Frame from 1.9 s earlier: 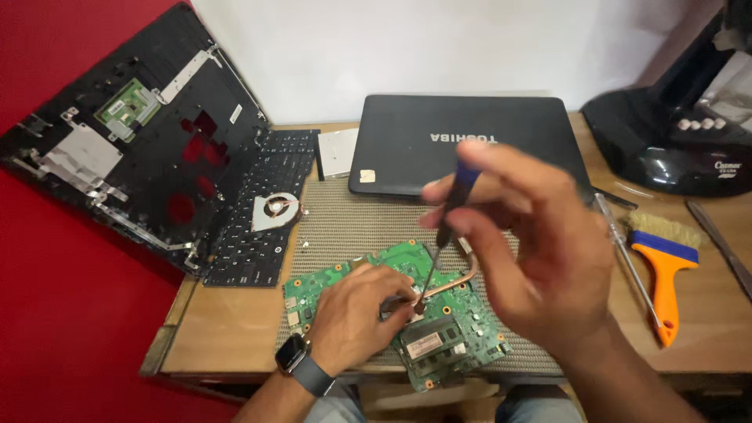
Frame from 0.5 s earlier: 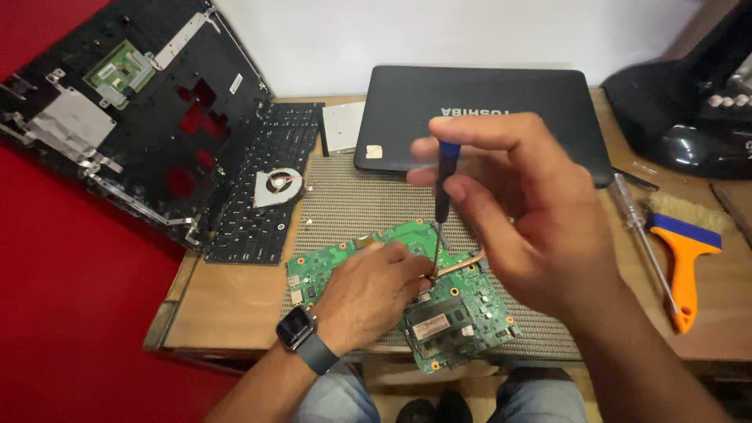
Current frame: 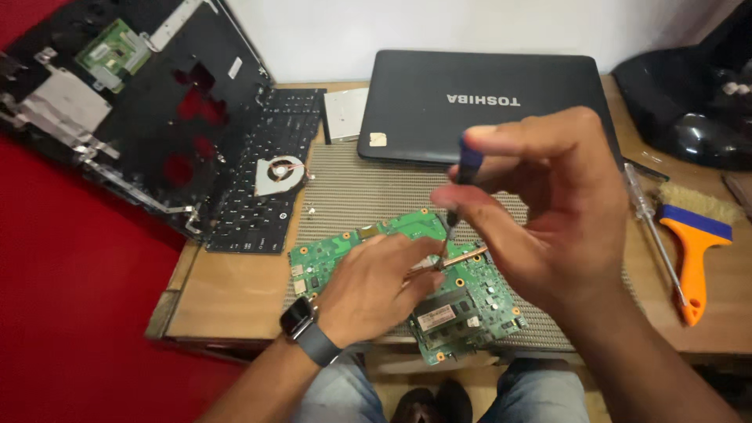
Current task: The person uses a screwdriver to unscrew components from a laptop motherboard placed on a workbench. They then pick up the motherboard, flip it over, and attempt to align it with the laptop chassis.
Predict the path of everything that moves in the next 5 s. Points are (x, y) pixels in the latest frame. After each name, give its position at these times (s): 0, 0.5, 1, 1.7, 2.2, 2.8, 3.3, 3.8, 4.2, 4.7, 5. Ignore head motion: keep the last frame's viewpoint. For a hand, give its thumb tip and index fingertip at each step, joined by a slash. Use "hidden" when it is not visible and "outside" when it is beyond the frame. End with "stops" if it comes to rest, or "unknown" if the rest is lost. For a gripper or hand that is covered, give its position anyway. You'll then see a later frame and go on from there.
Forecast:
black screwdriver with blue cap: (455, 211) (439, 199) (474, 162) (455, 165) (444, 167) (444, 174) (443, 173) (440, 174) (433, 177) (439, 171) (432, 174)
left hand: (436, 281)/(442, 260) (423, 279)/(435, 249) (440, 249)/(452, 236) (434, 238)/(430, 245) (430, 241)/(424, 249) (435, 241)/(424, 251) (436, 240)/(433, 246) (435, 238)/(419, 256) (433, 243)/(428, 252) stops
right hand: (439, 204)/(486, 146) (427, 205)/(441, 142) (465, 150)/(524, 73) (449, 144)/(481, 86) (454, 147)/(455, 96) (451, 157)/(459, 110) (441, 151)/(458, 105) (435, 159)/(455, 104) (435, 162)/(441, 110) (437, 155)/(454, 97) (430, 163)/(440, 101)

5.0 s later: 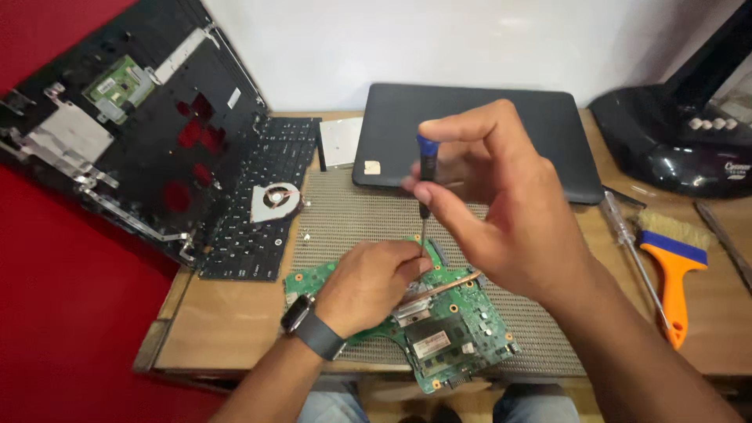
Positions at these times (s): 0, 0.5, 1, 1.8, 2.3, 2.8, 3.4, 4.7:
black screwdriver with blue cap: (425, 207) (428, 195) (396, 211) (389, 210) (386, 212) (370, 222) (375, 221) (387, 238)
left hand: (428, 268)/(419, 279) (406, 270)/(409, 280) (393, 282)/(395, 290) (391, 281)/(384, 294) (392, 278)/(402, 278) (387, 256)/(372, 255) (392, 253)/(379, 257) (392, 307)/(399, 309)
right hand: (423, 196)/(432, 141) (439, 173)/(471, 116) (400, 195)/(416, 145) (392, 196)/(409, 143) (380, 186)/(403, 145) (363, 218)/(364, 163) (359, 208)/(380, 161) (399, 210)/(398, 160)

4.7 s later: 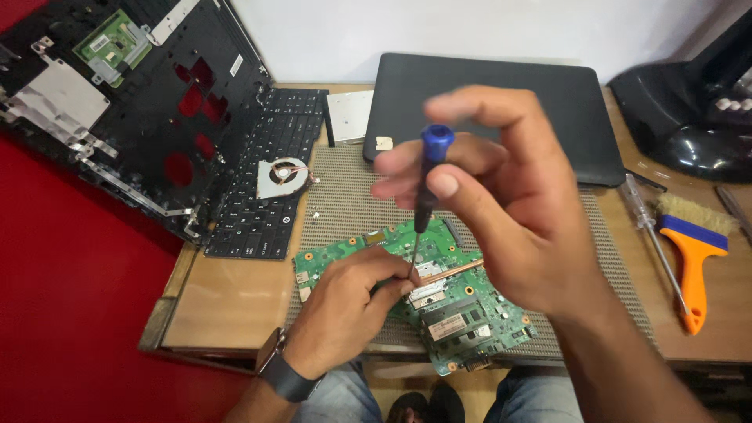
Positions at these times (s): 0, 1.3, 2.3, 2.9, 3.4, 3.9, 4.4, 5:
black screwdriver with blue cap: (423, 214) (406, 225) (409, 225) (399, 223) (403, 226) (413, 219) (422, 221) (407, 238)
right hand: (438, 184)/(438, 127) (399, 208)/(389, 162) (404, 210)/(394, 161) (398, 209)/(380, 163) (403, 209)/(386, 165) (402, 202)/(401, 153) (427, 198)/(430, 155) (406, 229)/(396, 182)

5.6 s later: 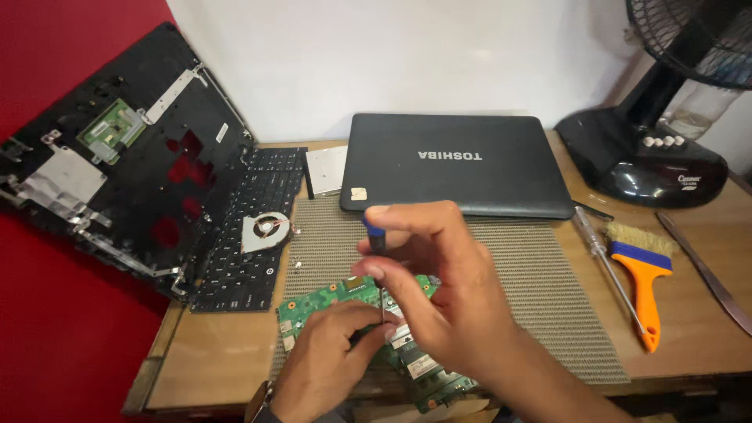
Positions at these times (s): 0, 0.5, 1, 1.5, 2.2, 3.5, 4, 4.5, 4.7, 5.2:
black screwdriver with blue cap: (380, 277) (453, 211) (437, 225) (423, 224) (413, 226) (422, 228) (427, 228) (430, 230) (431, 237) (423, 237)
left hand: (395, 332)/(398, 332) (378, 345)/(385, 290) (427, 283)/(427, 277) (421, 278)/(423, 274) (418, 290)/(425, 288) (422, 298)/(421, 299) (422, 292)/(420, 298) (420, 295)/(422, 298) (418, 299)/(416, 312) (418, 298)/(414, 314)
right hand: (376, 271)/(380, 226) (462, 200)/(505, 141) (440, 209)/(468, 155) (423, 211)/(445, 159) (413, 201)/(422, 168) (426, 221)/(436, 176) unknown

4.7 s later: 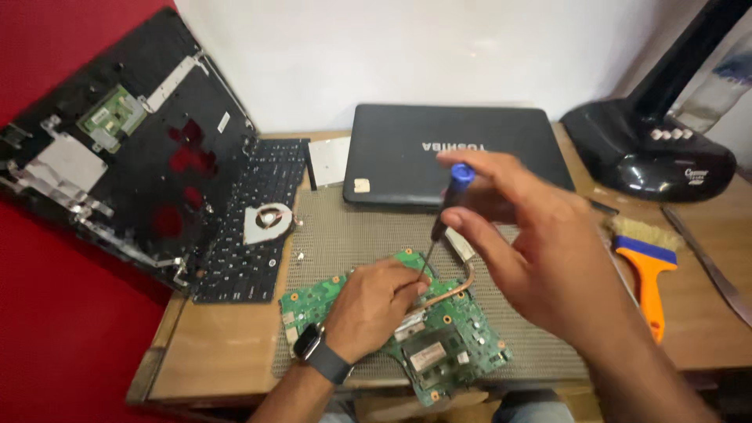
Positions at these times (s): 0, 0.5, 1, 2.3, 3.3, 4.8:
black screwdriver with blue cap: (439, 228) (434, 227) (430, 228) (426, 220) (624, 236) (541, 272)
left hand: (424, 291)/(421, 304) (424, 290)/(419, 306) (422, 292)/(419, 302) (429, 243)/(414, 225) (417, 322)/(407, 277) (388, 343)/(374, 280)
right hand: (451, 225)/(447, 161) (450, 222)/(449, 172) (443, 214)/(427, 169) (436, 214)/(429, 169) (642, 214)/(717, 142) (530, 281)/(522, 242)

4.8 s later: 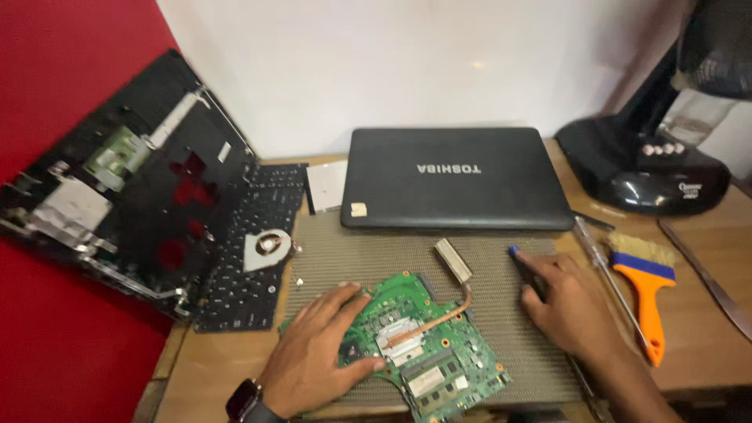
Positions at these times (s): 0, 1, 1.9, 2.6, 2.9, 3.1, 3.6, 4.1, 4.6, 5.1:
black screwdriver with blue cap: (538, 286) (516, 268) (515, 270) (514, 271) (515, 271) (516, 273) (533, 265) stops
green laptop motherboard with copper heat pipe: (399, 342) (399, 342) (399, 342) (400, 342) (406, 334) (412, 323) (426, 308) stops
left hand: (384, 364)/(370, 299) (385, 367)/(369, 302) (387, 367)/(369, 301) (381, 367)/(367, 320) (385, 364)/(387, 297) (392, 351)/(401, 281) (402, 328)/(420, 275) (403, 326)/(418, 275) (399, 332)/(417, 272) (400, 343)/(418, 272)
right hand: (528, 295)/(518, 255) (528, 285)/(500, 260) (526, 289)/(503, 262) (525, 290)/(504, 265) (528, 292)/(504, 265) (528, 290)/(507, 264) (544, 285)/(531, 264) stops

